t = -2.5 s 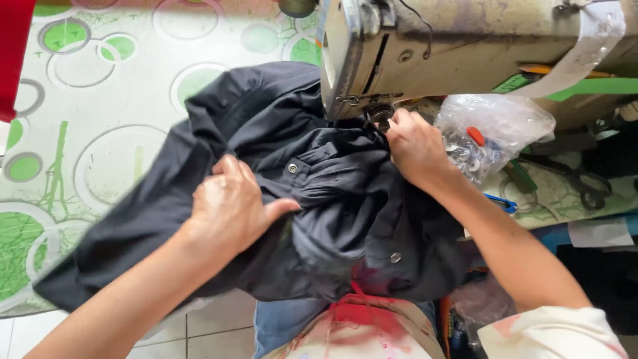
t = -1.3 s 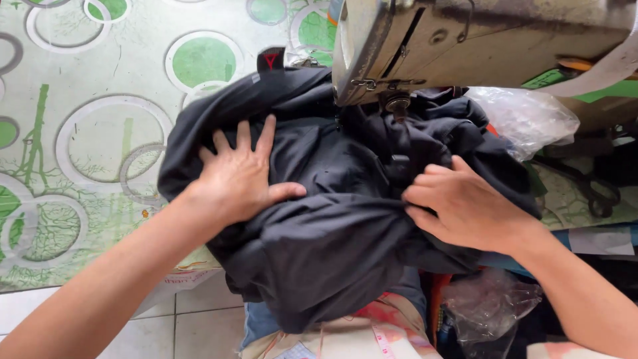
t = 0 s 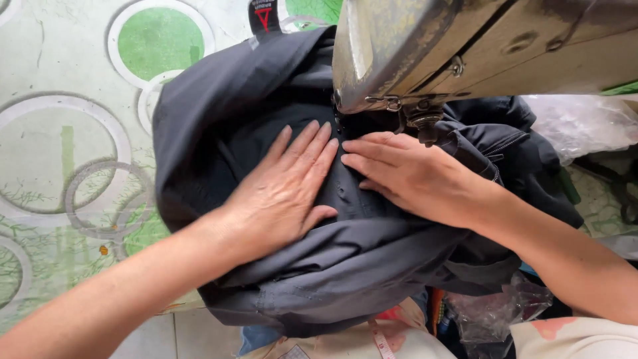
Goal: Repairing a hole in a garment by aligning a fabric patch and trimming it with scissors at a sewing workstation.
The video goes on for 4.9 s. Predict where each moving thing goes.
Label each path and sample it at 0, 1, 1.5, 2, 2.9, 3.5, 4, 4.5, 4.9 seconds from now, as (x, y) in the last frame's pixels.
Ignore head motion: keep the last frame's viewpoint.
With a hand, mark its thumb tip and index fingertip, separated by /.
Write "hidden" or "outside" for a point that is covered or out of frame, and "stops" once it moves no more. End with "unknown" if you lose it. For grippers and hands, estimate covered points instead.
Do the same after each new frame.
dark gray jacket: (344, 189) (343, 183) (338, 177) (341, 170) (334, 167) (328, 162) (332, 160) (331, 163) (339, 161)
left hand: (340, 214)/(336, 143) (300, 212)/(336, 205) (340, 176)/(334, 144) (334, 181)/(337, 155) (325, 168)/(332, 139) (321, 151)/(329, 122) (312, 185)/(326, 169) (325, 196)/(313, 179) (333, 200)/(334, 155)
right hand: (361, 181)/(344, 156) (393, 185)/(364, 198) (354, 185)/(346, 154) (354, 187)/(350, 157) (352, 176)/(344, 146) (353, 163)/(345, 136) (372, 181)/(347, 171) (364, 177)/(351, 175) (372, 180)/(352, 170)

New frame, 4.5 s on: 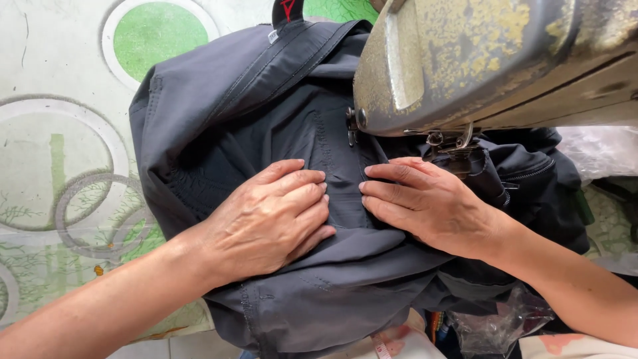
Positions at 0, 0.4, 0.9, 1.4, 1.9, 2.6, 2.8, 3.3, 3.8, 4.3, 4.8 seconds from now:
dark gray jacket: (344, 187) (352, 184) (352, 181) (349, 177) (342, 172) (342, 167) (342, 170) (342, 177) (334, 188) (344, 206) (325, 206)
left hand: (338, 226)/(324, 204) (345, 228)/(346, 178) (342, 224)/(347, 181) (336, 206)/(343, 166) (332, 184)/(339, 148) (329, 162)/(337, 127) (329, 162)/(336, 127) (329, 161)/(336, 126) (321, 169)/(335, 129) (295, 99)/(298, 54) (284, 147)/(255, 78)
right hand: (378, 203)/(365, 200) (386, 204)/(364, 193) (391, 206)/(363, 193) (392, 198)/(360, 181) (391, 182)/(357, 164) (389, 170)/(361, 144) (395, 171)/(362, 144) (390, 163)/(359, 141) (464, 212)/(456, 183) (486, 278)/(525, 237) (415, 227)/(447, 183)

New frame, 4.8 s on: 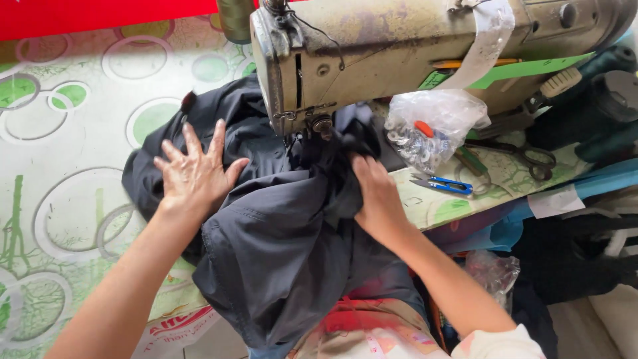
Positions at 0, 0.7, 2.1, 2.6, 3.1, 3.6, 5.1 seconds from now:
dark gray jacket: (279, 194) (285, 191) (293, 178) (289, 177) (275, 177) (258, 174) (278, 171)
left hand: (243, 161)/(219, 125) (247, 163)/(243, 162) (292, 184)/(279, 141) (284, 197)/(268, 145) (263, 205)/(251, 141) (230, 186)/(212, 152) (293, 192)/(284, 148)
right hand: (348, 197)/(351, 156) (342, 150)/(354, 101) (322, 176)/(306, 150) (334, 143)/(298, 130) (347, 177)/(293, 186) (312, 167)/(272, 173) (318, 179)/(300, 156)

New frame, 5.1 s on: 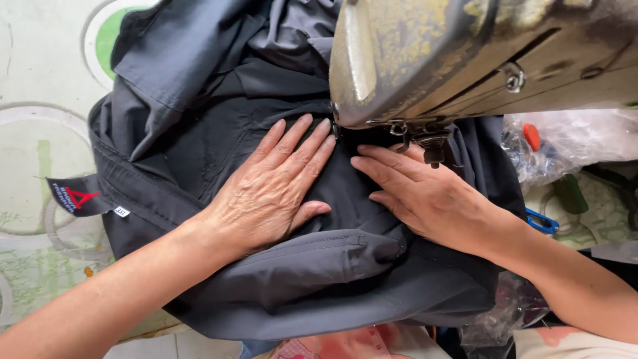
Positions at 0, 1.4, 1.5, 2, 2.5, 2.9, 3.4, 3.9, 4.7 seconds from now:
dark gray jacket: (319, 175) (321, 170) (320, 170) (316, 160) (314, 162) (304, 160) (296, 161) (295, 162) (311, 160)
left hand: (335, 210)/(334, 139) (322, 200)/(336, 168) (323, 197)/(336, 167) (322, 185)/(335, 153) (302, 210)/(337, 184) (240, 162)/(253, 126) (211, 151)/(239, 133) (194, 160)/(219, 150) (307, 197)/(328, 152)
right hand: (374, 198)/(356, 159) (405, 185)/(355, 170) (402, 181)/(356, 168) (400, 170)/(352, 155) (378, 185)/(340, 169) (390, 178)/(338, 172) (395, 179)/(342, 175) (284, 239)/(245, 195) (352, 206)/(319, 200)

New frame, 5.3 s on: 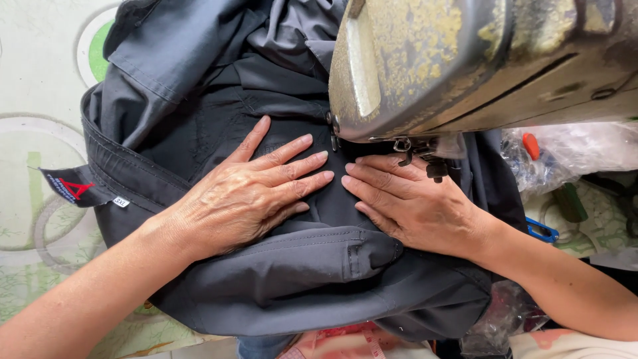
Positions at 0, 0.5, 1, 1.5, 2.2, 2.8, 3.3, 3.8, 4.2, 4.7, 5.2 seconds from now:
dark gray jacket: (314, 170) (314, 163) (306, 159) (310, 161) (313, 192) (322, 164) (309, 186) (285, 196) (285, 262) (292, 217) (293, 210)
left hand: (305, 205)/(330, 177) (302, 194)/(327, 165) (300, 180)/(325, 151) (300, 179)/(324, 146) (237, 56)/outside (261, 41)/(249, 0) (243, 86)/(199, 38) (226, 203)/(158, 209) (244, 211)/(236, 226) (317, 247)/(294, 162) (317, 187)/(297, 107)
right hand: (363, 203)/(345, 179) (362, 191)/(344, 168) (361, 177)/(344, 155) (359, 172)/(342, 151) outside (547, 286)/(548, 258) (404, 240)/(428, 194) (424, 109)/(429, 113) (427, 252)/(406, 227) (438, 241)/(393, 219) (375, 179)/(366, 118)

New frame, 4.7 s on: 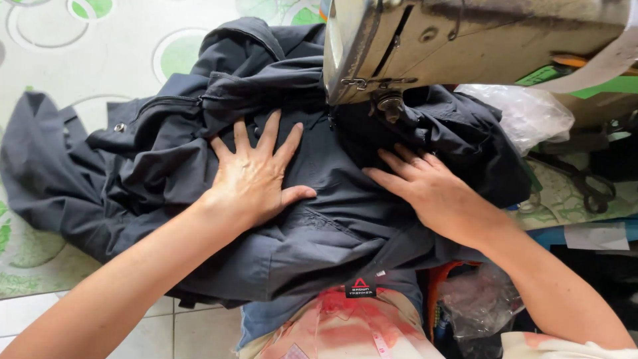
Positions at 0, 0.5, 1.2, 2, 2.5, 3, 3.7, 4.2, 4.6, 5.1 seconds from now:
dark gray jacket: (294, 170) (295, 165) (291, 155) (294, 166) (294, 164) (297, 165) (291, 164) (291, 165) (292, 165) (305, 165)
left hand: (313, 194)/(297, 129) (314, 149)/(301, 90) (311, 210)/(320, 152) (320, 178)/(317, 124) (316, 204)/(332, 159) (312, 214)/(338, 194) (297, 231)/(328, 211) (287, 230)/(316, 213) (313, 158)/(313, 169) (327, 165)/(323, 114)
right hand: (409, 191)/(372, 171) (359, 143)/(349, 94) (349, 226)/(336, 208) (333, 201)/(327, 146) (356, 214)/(329, 194) (376, 217)/(352, 191) (387, 220)/(359, 197) (390, 222)/(358, 197) (339, 164)/(326, 143) (340, 177)/(337, 133)

